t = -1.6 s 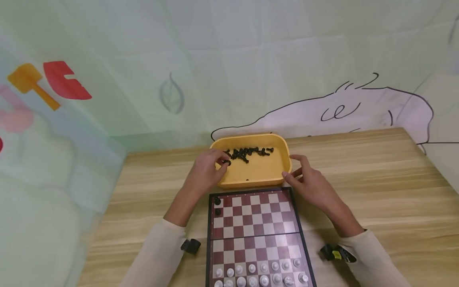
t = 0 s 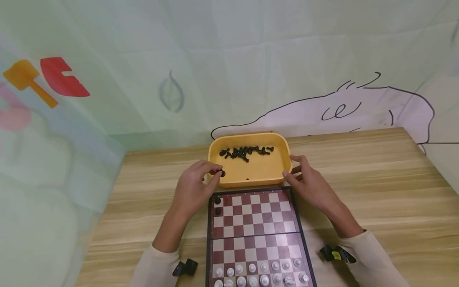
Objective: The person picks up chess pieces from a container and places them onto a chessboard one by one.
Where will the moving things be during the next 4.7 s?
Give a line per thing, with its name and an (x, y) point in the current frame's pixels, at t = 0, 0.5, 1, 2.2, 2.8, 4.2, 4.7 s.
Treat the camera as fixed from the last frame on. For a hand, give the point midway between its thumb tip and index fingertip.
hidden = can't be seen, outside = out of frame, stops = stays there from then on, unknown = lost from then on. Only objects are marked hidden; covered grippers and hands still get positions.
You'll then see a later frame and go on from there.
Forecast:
black chess piece: (221, 173) (219, 177) (221, 182) (223, 191) (226, 196) stops
left hand: (213, 171) (211, 175) (212, 179) (217, 190) (220, 194) (221, 198) (221, 198)

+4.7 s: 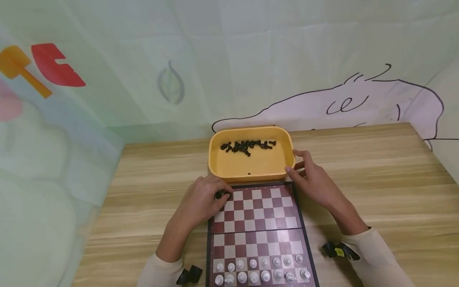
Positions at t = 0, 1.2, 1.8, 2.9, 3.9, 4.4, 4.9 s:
left hand: (222, 193) (218, 186) (212, 176) (212, 155) (218, 149) stops

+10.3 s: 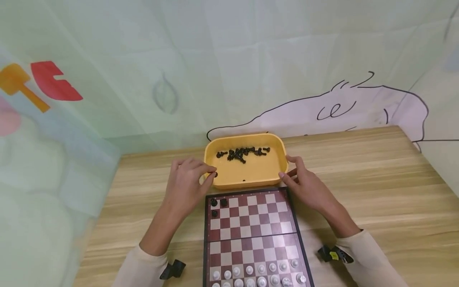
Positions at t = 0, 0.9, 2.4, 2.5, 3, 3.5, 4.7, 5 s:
black chess pawn: (215, 175) (217, 189) (225, 211) stops
left hand: (207, 172) (210, 187) (218, 208) (217, 209) (217, 209) (218, 209) (214, 206) (212, 201)

